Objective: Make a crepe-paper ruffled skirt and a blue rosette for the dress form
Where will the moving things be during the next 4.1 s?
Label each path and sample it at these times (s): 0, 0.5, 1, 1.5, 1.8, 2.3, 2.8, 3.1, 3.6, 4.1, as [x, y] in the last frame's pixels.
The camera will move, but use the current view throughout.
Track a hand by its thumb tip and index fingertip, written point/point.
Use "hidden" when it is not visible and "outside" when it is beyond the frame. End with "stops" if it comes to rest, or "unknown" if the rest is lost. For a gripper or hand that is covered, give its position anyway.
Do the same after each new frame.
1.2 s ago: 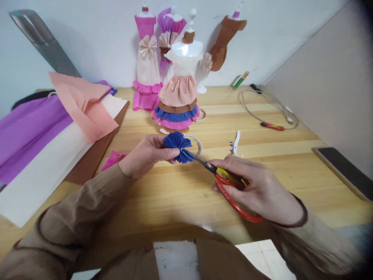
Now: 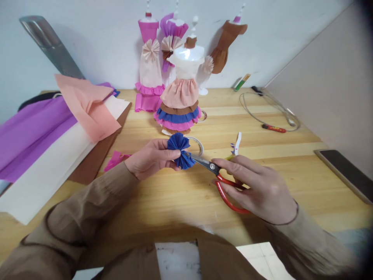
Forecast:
blue crepe-paper rosette: [181, 151] [181, 153] [180, 151] [181, 151] [182, 155] [186, 159] [181, 155] [182, 153] [183, 154] [185, 154]
scissors with red and yellow handles: [219, 172] [220, 173] [225, 174] [192, 176] [185, 178] stops
small blue paper scrap: hidden hidden hidden hidden hidden hidden [196, 169] [245, 142] [233, 146] hidden
left hand: [186, 153]/[185, 154] [186, 155]/[185, 158] [185, 154]/[184, 157] [190, 156]/[186, 155] [191, 160]/[189, 161] [194, 166]/[191, 163] [190, 161]/[188, 158] [191, 159]/[191, 158] [191, 159]/[189, 160] [191, 159]/[192, 158]
right hand: [223, 173]/[213, 162] [220, 177]/[209, 164] [226, 177]/[214, 164] [202, 181]/[188, 171] [196, 175]/[186, 175] [189, 163]/[199, 168] [196, 161]/[201, 166] [245, 130]/[255, 149] [235, 139]/[231, 140] [209, 156]/[206, 153]

